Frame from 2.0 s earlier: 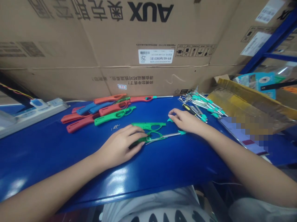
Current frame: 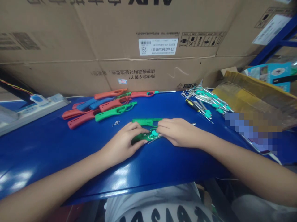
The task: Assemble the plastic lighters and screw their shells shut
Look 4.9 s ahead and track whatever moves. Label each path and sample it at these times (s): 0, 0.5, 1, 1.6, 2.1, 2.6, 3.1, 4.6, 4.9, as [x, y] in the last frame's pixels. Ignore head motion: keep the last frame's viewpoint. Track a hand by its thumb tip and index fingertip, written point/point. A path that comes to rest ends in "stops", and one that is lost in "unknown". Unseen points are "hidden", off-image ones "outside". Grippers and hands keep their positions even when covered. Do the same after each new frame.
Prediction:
metal nozzle tube with teal collar: hidden hidden hidden hidden [160, 134] [163, 134] [170, 133] stops
left hand: [146, 140]/[150, 133] [147, 140]/[150, 135] [146, 140]/[150, 132] [149, 138]/[150, 136] [147, 137]/[148, 133] [147, 136]/[150, 129] [147, 136]/[149, 131] [145, 140]/[153, 138] [145, 142]/[153, 139]
right hand: [161, 134]/[161, 136] [161, 134]/[162, 137] [161, 136]/[162, 139] [157, 141]/[158, 135] [163, 133]/[164, 135] [167, 134]/[169, 135] [168, 136]/[166, 134] [165, 135]/[164, 137] [165, 137]/[163, 137]

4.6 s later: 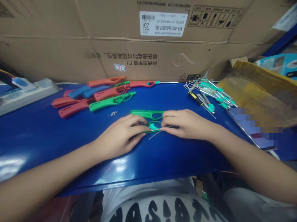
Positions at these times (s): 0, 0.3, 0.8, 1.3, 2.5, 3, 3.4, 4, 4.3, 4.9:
metal nozzle tube with teal collar: [171, 127] [170, 127] [172, 130] [172, 130] [184, 123] [184, 123] [184, 123] [184, 123] hidden hidden
small igniter with wire: hidden hidden hidden hidden hidden [207, 92] [150, 117] [142, 118] [148, 124] [149, 127]
left hand: [144, 133]/[152, 132] [143, 135]/[152, 132] [143, 136]/[151, 134] [144, 136]/[152, 134] [139, 136]/[142, 133] [144, 135]/[148, 124] [148, 125]/[152, 120] [146, 119]/[144, 127] [149, 127]/[149, 131] [148, 130]/[151, 132]
right hand: [164, 129]/[164, 130] [164, 130]/[163, 131] [166, 134]/[165, 135] [166, 134]/[164, 135] [209, 102]/[207, 99] [200, 96]/[202, 97] [155, 124]/[158, 121] [159, 135]/[159, 135] [157, 128]/[160, 128] [157, 127]/[158, 135]

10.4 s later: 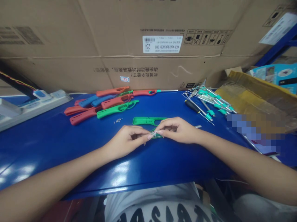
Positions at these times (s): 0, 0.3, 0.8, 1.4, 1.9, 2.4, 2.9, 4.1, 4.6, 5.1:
green lighter shell base half: [152, 136] [152, 136] [152, 136] [147, 136] stops
small igniter with wire: [154, 134] [153, 133] [153, 134] [148, 134] stops
left hand: [152, 137]/[153, 141] [153, 136]/[154, 139] [154, 136]/[150, 145] [147, 136]/[147, 137] [145, 140]/[146, 137] [145, 140]/[146, 139] [145, 140]/[146, 139] [144, 139]/[150, 136] [145, 138]/[144, 136] [145, 137]/[147, 136]
right hand: [157, 133]/[156, 135] [157, 133]/[158, 135] [156, 133]/[157, 136] [157, 130]/[156, 130] [159, 128]/[156, 129] [160, 143]/[148, 136] [161, 148]/[148, 137] [162, 135]/[160, 134] [162, 136]/[161, 135] [161, 136]/[158, 133]

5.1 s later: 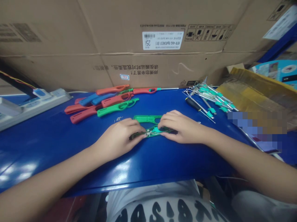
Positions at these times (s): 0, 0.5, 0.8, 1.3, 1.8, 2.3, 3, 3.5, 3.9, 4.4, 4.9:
right hand: [162, 134]/[159, 131] [160, 137]/[153, 131] [160, 136]/[152, 131] [163, 141]/[150, 135] [163, 143]/[149, 135] [161, 135]/[154, 129] [161, 135]/[154, 130] [161, 136]/[153, 130] [161, 136]/[153, 130] [163, 143]/[149, 136] [163, 135]/[157, 131]

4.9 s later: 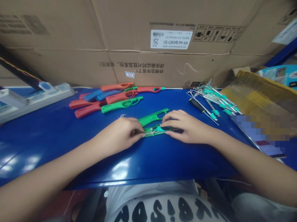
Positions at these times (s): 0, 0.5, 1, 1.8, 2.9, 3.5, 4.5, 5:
green lighter shell cover half: [152, 117] [152, 117] [154, 116] [153, 114] [150, 128] stops
left hand: [143, 134]/[145, 135] [149, 135]/[153, 133] [149, 134]/[154, 131] [144, 124]/[150, 114] [144, 134]/[148, 130] [144, 134]/[147, 130] [143, 134]/[147, 130] [142, 132]/[146, 127]
right hand: [167, 134]/[160, 129] [168, 130]/[167, 132] [169, 124]/[163, 125] [170, 115]/[170, 115] [163, 133]/[160, 124] stops

